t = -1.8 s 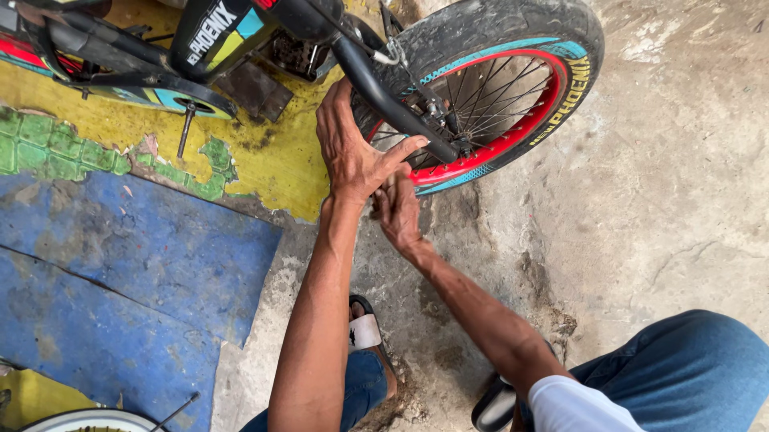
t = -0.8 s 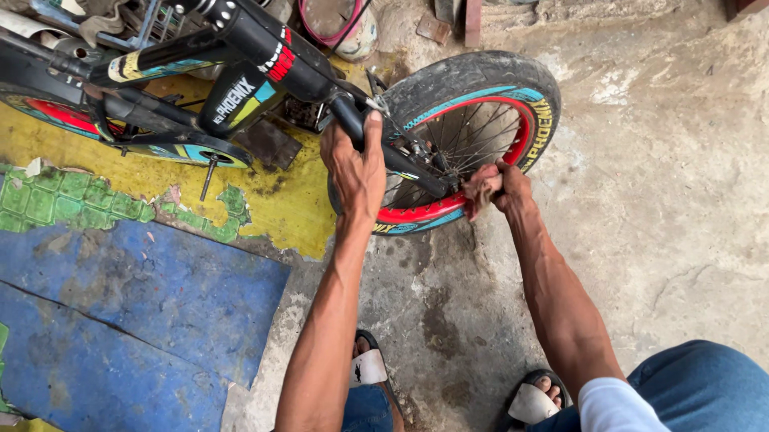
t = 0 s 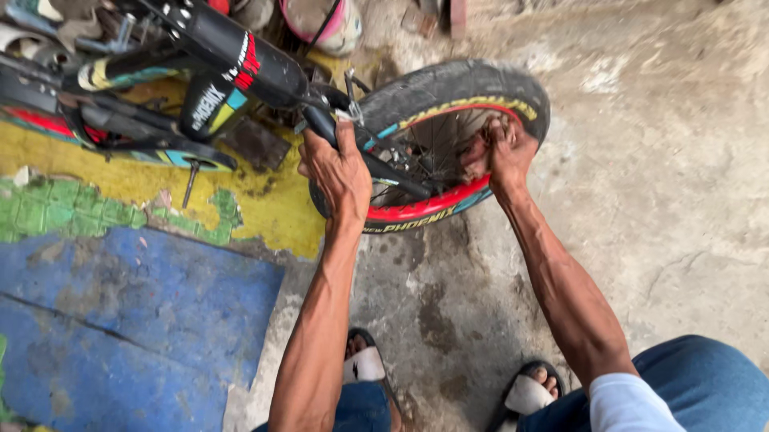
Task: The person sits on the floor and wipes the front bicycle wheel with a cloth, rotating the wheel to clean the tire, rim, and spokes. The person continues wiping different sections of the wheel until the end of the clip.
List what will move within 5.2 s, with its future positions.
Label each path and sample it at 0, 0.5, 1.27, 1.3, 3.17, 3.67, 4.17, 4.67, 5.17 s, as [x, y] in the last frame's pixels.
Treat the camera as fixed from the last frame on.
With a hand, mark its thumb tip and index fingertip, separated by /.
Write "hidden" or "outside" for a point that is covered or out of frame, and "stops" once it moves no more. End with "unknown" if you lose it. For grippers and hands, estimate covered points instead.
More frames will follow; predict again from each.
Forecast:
reddish cleaning cloth: [477, 154] [488, 169] [406, 220] [410, 219] [370, 226] [361, 216] [410, 214] [354, 210] [409, 207]
left hand: [346, 122]/[319, 118] [368, 142]/[345, 125] [364, 145]/[339, 124] [365, 145]/[339, 123] [339, 140]/[314, 123] [345, 148]/[324, 122] [349, 145]/[327, 122] stops
right hand: [493, 111]/[486, 117] [490, 174]/[501, 155] [401, 217]/[397, 209] [406, 216]/[398, 208] [368, 221]/[373, 211] [354, 223]/[352, 217] [408, 198]/[399, 200] [333, 215]/[338, 207] [408, 204]/[412, 202]

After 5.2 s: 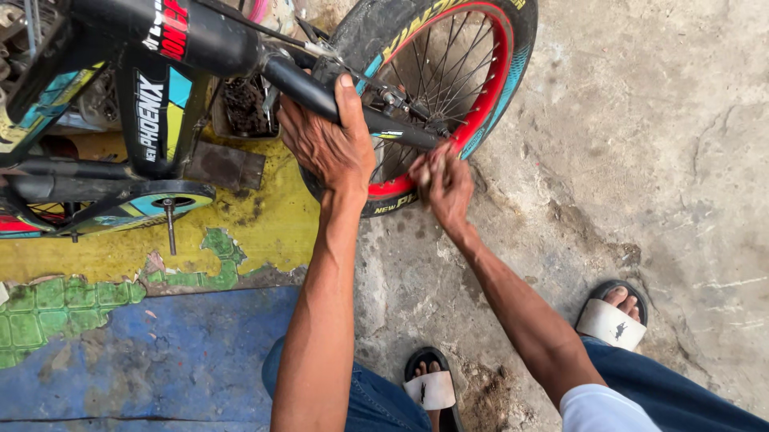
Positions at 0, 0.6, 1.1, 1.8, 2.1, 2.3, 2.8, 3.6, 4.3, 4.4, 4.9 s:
reddish cleaning cloth: [429, 163] [435, 153] [446, 155] [475, 119] [468, 118] [459, 133] [389, 173] [371, 169] [376, 173] [372, 166] [500, 87]
bicycle front wheel with red rim: [421, 94] [421, 94] [421, 94] [443, 81] [437, 73] [429, 77] stops
left hand: [348, 83]/[308, 73] [348, 79]/[310, 70] [348, 74]/[299, 78] [338, 72]/[322, 75] [332, 70]/[315, 73] [333, 66]/[311, 66] [336, 68]/[305, 63] [338, 63]/[296, 57] [340, 67]/[297, 59] [340, 67]/[294, 57] [339, 71]/[295, 63]
right hand: [427, 159]/[430, 157] [437, 145]/[441, 135] [450, 128]/[443, 120] [481, 80]/[472, 83] [482, 75]/[478, 84] [463, 121]/[465, 117] [398, 179]/[393, 173] [356, 176]/[359, 176] [376, 183]/[366, 181] [365, 182]/[359, 176] [508, 54]/[503, 65]

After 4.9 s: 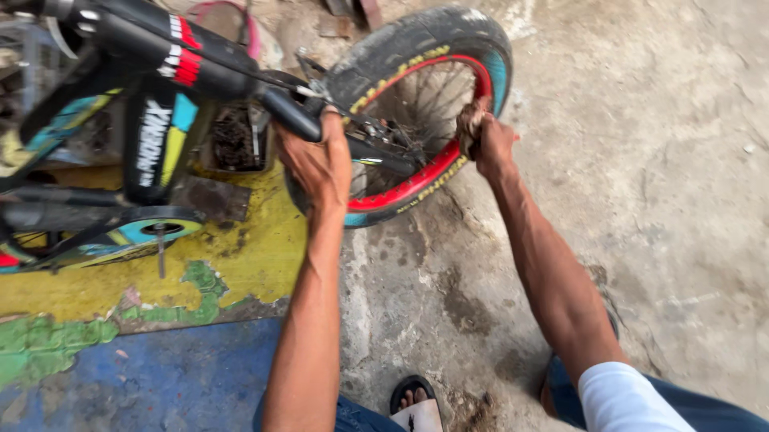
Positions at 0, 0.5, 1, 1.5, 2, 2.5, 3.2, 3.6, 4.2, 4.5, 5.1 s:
reddish cleaning cloth: [471, 127] [459, 131] [467, 136] [445, 99] [464, 132] [443, 158] [342, 192] [362, 192] [374, 109] [343, 83] [350, 94]
left hand: [329, 110]/[290, 104] [267, 71]/[245, 81] [246, 55]/[240, 67] [254, 62]/[255, 64] [285, 132]/[252, 117] [336, 151]/[309, 122] [338, 150]/[307, 127] [337, 151]/[308, 130] [337, 151]/[304, 134] stops
right hand: [477, 99]/[473, 108] [460, 96]/[452, 98] [474, 83]/[467, 96] [451, 90]/[439, 94] [471, 127]/[473, 120] [432, 163]/[428, 156] [340, 197]/[338, 197] [352, 208]/[344, 201] [351, 149]/[378, 123] [332, 123]/[345, 116] [339, 133]/[348, 125]

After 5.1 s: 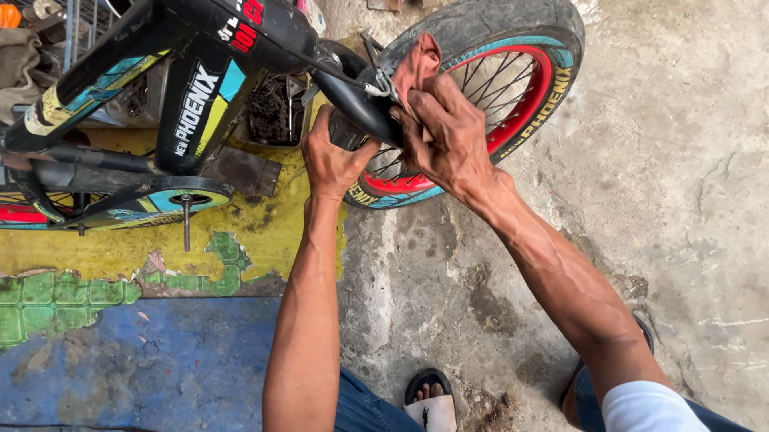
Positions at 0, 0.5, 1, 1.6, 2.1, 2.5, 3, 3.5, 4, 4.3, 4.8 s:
reddish cleaning cloth: [416, 68] [526, 108] [433, 188] [526, 139] [394, 190] [372, 177] [447, 185] [499, 135] [499, 139] [515, 131] [493, 90]
left hand: [379, 133]/[351, 112] [385, 131]/[353, 116] [387, 130]/[353, 107] [387, 130]/[353, 109] [386, 131]/[352, 112] [387, 132]/[352, 106] [385, 130]/[351, 115] [368, 108]/[297, 52] [328, 30]/[330, 61] [325, 37]/[325, 57] [330, 58]/[306, 43]
right hand: [397, 112]/[409, 103] [523, 114]/[528, 93] [418, 180]/[420, 180] [493, 145]/[494, 132] [386, 189]/[388, 188] [370, 185]/[371, 176] [440, 191]/[444, 173] [510, 93]/[502, 102] [500, 93]/[491, 98] [517, 89]/[506, 89] [509, 72]/[508, 68]

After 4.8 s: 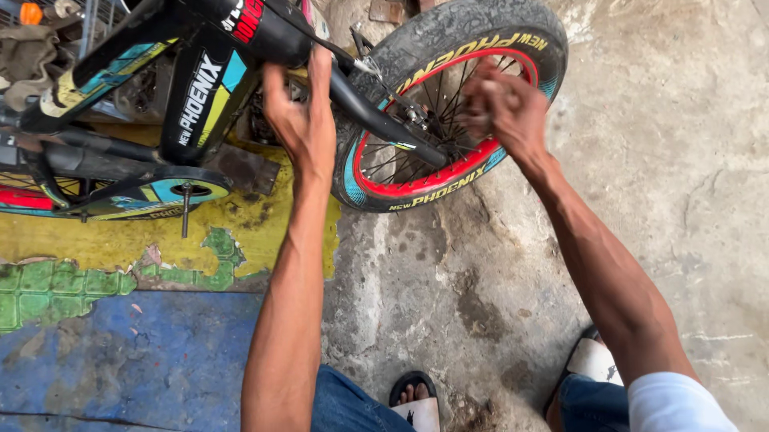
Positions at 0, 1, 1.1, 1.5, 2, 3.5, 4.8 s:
reddish cleaning cloth: [478, 101] [444, 199] [418, 198] [372, 176] [444, 196] [464, 166] [471, 145]
left hand: [320, 62]/[300, 48] [351, 130]/[330, 120] [352, 130]/[329, 118] [352, 127]/[331, 118] [353, 127]/[329, 120] [350, 132]/[331, 125] [351, 121]/[328, 110]
right hand: [493, 84]/[493, 81] [426, 192]/[425, 179] [409, 198]/[408, 196] [361, 196]/[363, 194] [446, 190]/[444, 177] [465, 155]/[463, 143] [467, 146]/[459, 136]

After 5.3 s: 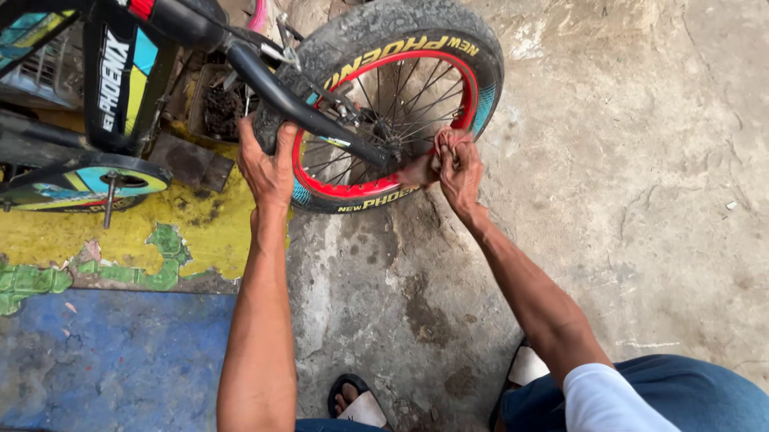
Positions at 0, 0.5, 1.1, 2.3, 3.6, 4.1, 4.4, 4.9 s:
reddish cleaning cloth: [435, 158] [427, 162] [414, 140] [413, 125] [388, 121] [361, 108] [379, 124] [340, 192]
right hand: [439, 142]/[435, 143] [437, 130]/[428, 117] [410, 135]/[405, 139] [405, 122]/[400, 127] [390, 138]/[378, 134] [376, 138]/[350, 127] [403, 142]/[386, 137] [364, 174]/[363, 168]

